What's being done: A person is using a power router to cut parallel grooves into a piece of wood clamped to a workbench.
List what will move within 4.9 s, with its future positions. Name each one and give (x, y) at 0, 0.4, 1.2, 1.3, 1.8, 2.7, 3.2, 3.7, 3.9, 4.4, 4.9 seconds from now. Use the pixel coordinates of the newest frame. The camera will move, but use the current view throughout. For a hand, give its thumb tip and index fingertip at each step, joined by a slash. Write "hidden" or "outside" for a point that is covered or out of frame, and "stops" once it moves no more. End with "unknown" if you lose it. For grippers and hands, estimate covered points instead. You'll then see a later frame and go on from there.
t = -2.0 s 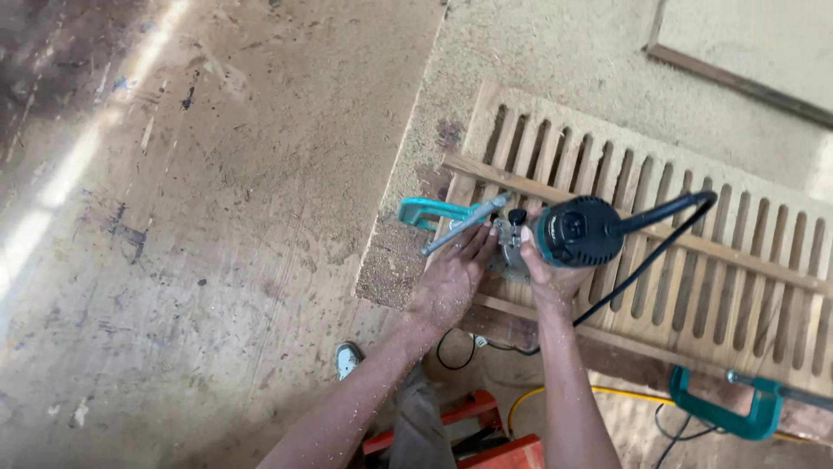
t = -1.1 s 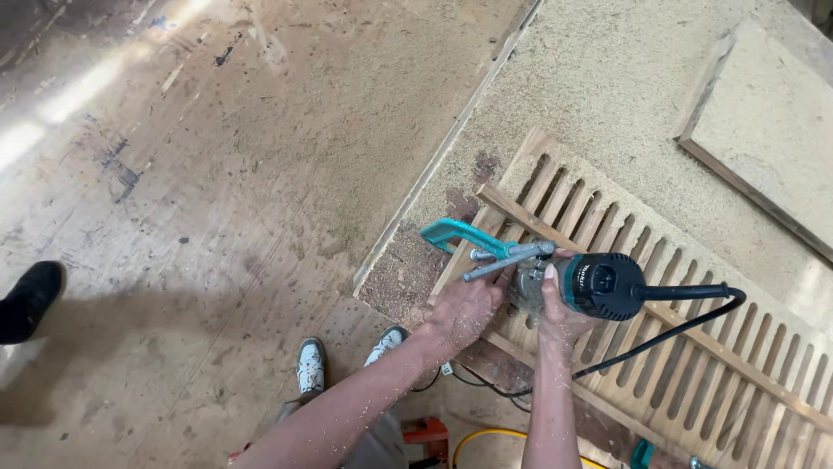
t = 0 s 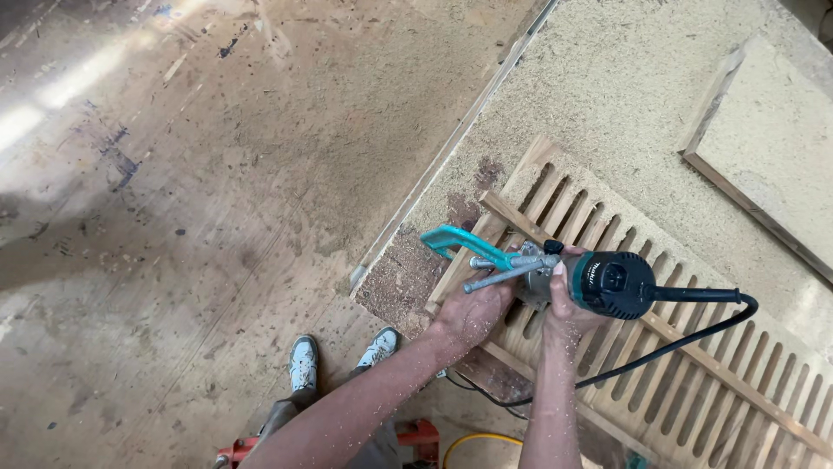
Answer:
teal and black corded trim router: (594, 283) (594, 282) (586, 287) (580, 284) (560, 284) (550, 290) (544, 295) (538, 305) (554, 304) (546, 315) (545, 326)
left hand: (508, 291)/(521, 284) (515, 297)/(527, 276) (525, 330)/(539, 264) (527, 335)/(544, 263) (513, 377)/(527, 271) (488, 369)/(515, 278) (486, 364)/(513, 285) (490, 366)/(519, 282) (489, 365)/(521, 264) (479, 353)/(516, 278) (479, 357)/(513, 284)
right hand: (554, 258)/(586, 256) (545, 254)/(581, 252) (562, 266)/(589, 265) (570, 267)/(597, 269) (565, 272)/(593, 277) (539, 275)/(564, 277) (520, 282)/(544, 281) (498, 294)/(521, 291) (540, 312)/(537, 295) (578, 330)/(552, 311) (495, 308)/(529, 298)

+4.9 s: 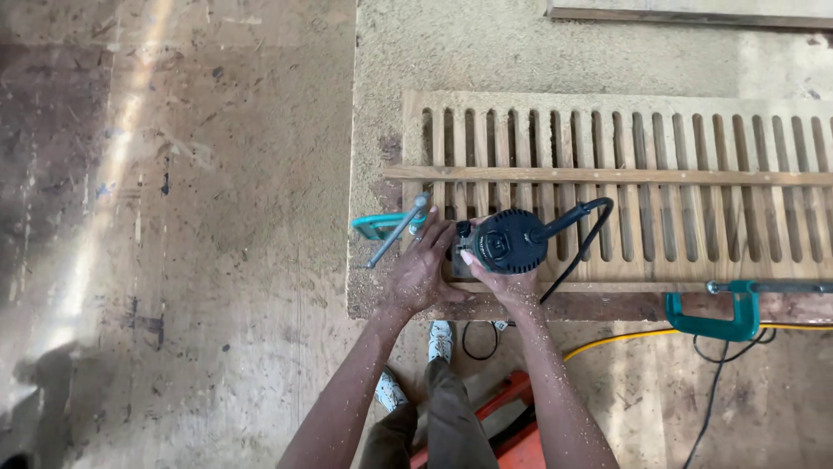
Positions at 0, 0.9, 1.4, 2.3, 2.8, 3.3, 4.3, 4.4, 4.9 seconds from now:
teal and black corded trim router: (500, 244) (505, 217) (508, 232) (507, 254) (511, 248) (516, 222) (499, 184) (498, 186) (492, 189)
left hand: (467, 302)/(458, 227) (487, 319)/(475, 271) (454, 305)/(441, 261) (462, 309)/(451, 231) (464, 307)/(447, 230) (462, 294)/(448, 226) (465, 298)/(451, 225) (467, 301)/(452, 221) (470, 306)/(453, 226)
right hand: (453, 255)/(471, 230) (459, 237)/(477, 213) (464, 252)/(485, 223) (454, 271)/(478, 235) (473, 270)/(485, 238) (465, 250)/(488, 214) (453, 210)/(474, 177) (453, 212)/(473, 178) (453, 215)/(481, 177)

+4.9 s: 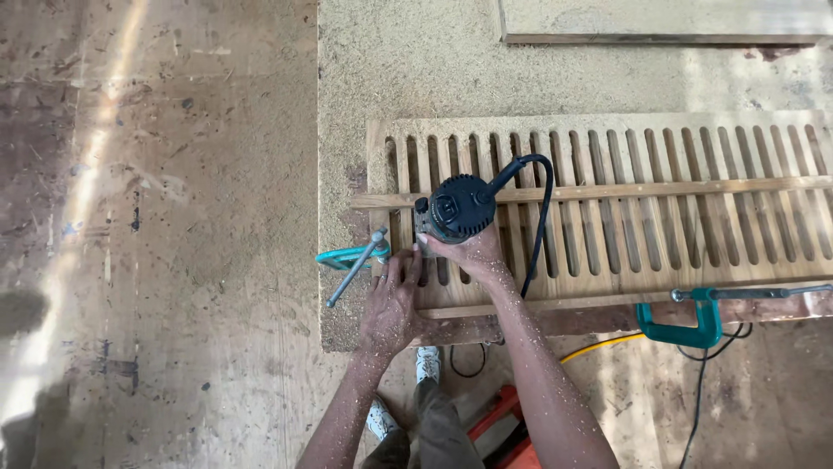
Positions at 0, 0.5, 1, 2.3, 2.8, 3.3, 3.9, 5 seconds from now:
teal and black corded trim router: (457, 212) (459, 214) (464, 242) (452, 195) (449, 192) (462, 186) (469, 186) (485, 221)
left hand: (443, 332)/(420, 252) (444, 328)/(420, 253) (424, 301)/(424, 247) (433, 266)/(423, 232) (431, 260)/(424, 230) (445, 257)/(438, 239) (455, 256)/(446, 240) (455, 283)/(442, 245)
right hand: (420, 241)/(445, 201) (426, 235)/(447, 203) (488, 214)/(463, 223) (416, 192)/(431, 177) (418, 183)/(434, 173) (432, 187)/(453, 177) (436, 187)/(452, 174) (458, 239)/(472, 206)

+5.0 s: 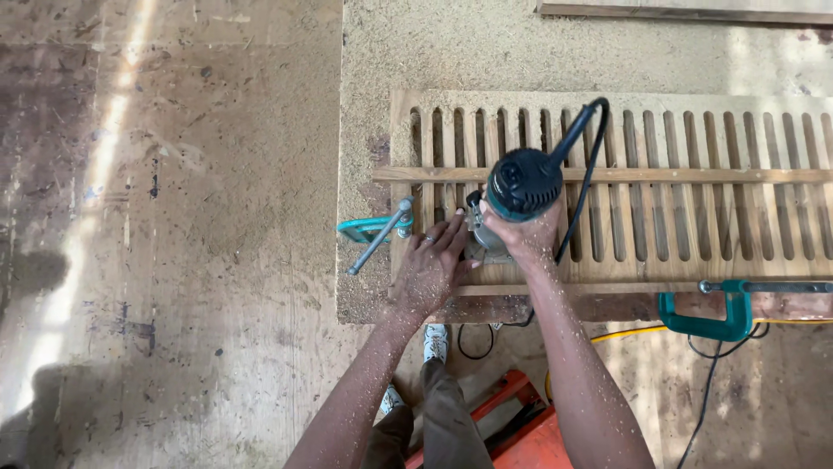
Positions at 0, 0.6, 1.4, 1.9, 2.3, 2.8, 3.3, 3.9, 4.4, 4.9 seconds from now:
teal and black corded trim router: (517, 198) (519, 216) (515, 211) (513, 202) (513, 196) (508, 191) (509, 189) (512, 189) (513, 200) (518, 199)
left hand: (480, 261)/(468, 222) (479, 266)/(470, 221) (473, 257)/(464, 209) (468, 248)/(462, 201) (471, 245)/(462, 198) (475, 238)/(463, 193) (474, 238)/(466, 196) (479, 238)/(471, 203) (492, 253)/(474, 208) (495, 309)/(473, 212)
right hand: (488, 215)/(504, 181) (495, 219)/(492, 206) (479, 216)/(484, 196) (468, 210)/(483, 185) (461, 207)/(482, 177) (463, 212)/(485, 175) (470, 206)/(488, 178) (487, 197)/(503, 175) (526, 186)/(514, 186) (547, 193)/(513, 198)

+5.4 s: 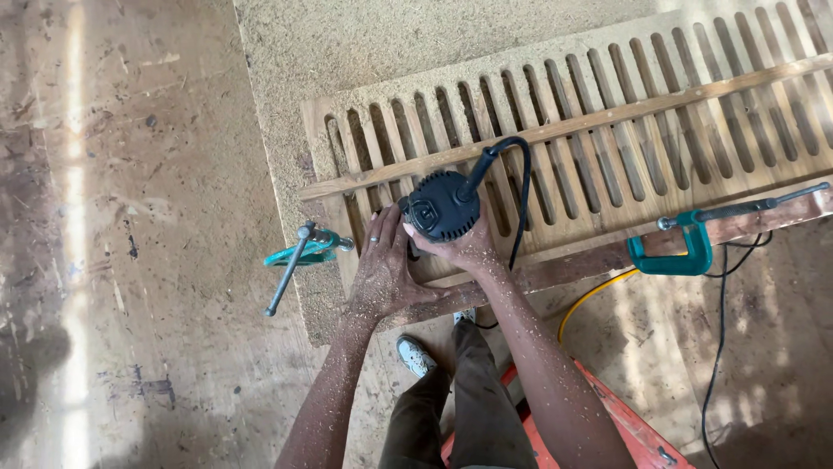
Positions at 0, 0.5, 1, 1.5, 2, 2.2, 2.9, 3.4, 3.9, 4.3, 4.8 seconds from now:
teal and black corded trim router: (440, 211) (444, 222) (445, 230) (452, 240) (452, 220) (454, 235) (462, 246) (465, 245) stops
left hand: (443, 300)/(410, 211) (447, 300)/(412, 220) (444, 302)/(406, 219) (448, 303)/(407, 226) (449, 315)/(441, 285) (429, 307)/(392, 254) (436, 308)/(407, 231) stops
right hand: (451, 198)/(443, 211) (449, 203)/(451, 218) (459, 205)/(451, 221) (453, 215)/(446, 223) (427, 254)/(431, 216) (424, 259)/(426, 231) (416, 267)/(426, 232) (415, 277)/(428, 232) (419, 273)/(440, 220) (419, 280)/(434, 231) (424, 274)/(435, 230)

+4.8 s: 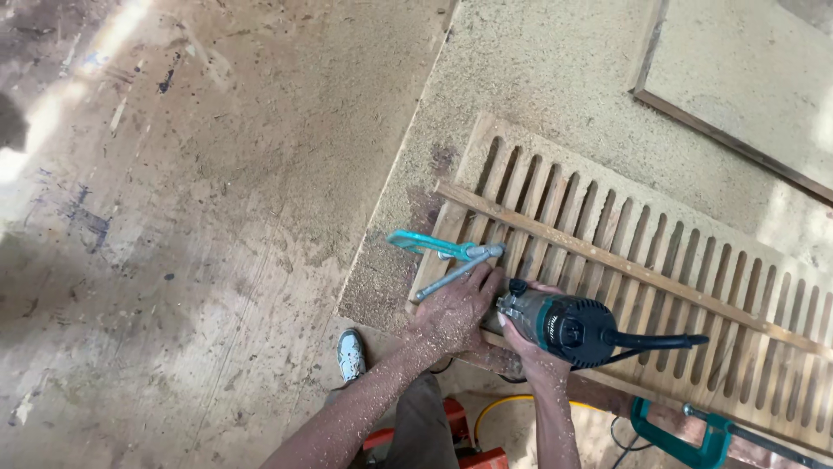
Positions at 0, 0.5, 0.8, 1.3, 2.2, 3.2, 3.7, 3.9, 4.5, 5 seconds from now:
teal and black corded trim router: (561, 324) (570, 307) (575, 292) (582, 262) (529, 248) (529, 259) (562, 243) (562, 240) (547, 222) (563, 223)
left hand: (485, 353)/(500, 271) (491, 357)/(502, 267) (492, 356)/(500, 269) (496, 356)/(505, 264) (490, 356)/(510, 269) (509, 316)/(519, 266) (520, 303)/(522, 260) (522, 301)/(523, 260) (536, 292)/(516, 262) (554, 293)/(532, 265)
right hand: (498, 317)/(538, 290) (501, 297)/(547, 272) (504, 281)/(553, 256) (504, 255)/(556, 233) (513, 250)/(543, 241) (497, 248)/(532, 237) (538, 230)/(571, 219) (537, 224)/(569, 214) (537, 196)/(554, 197) (548, 195)/(564, 195)

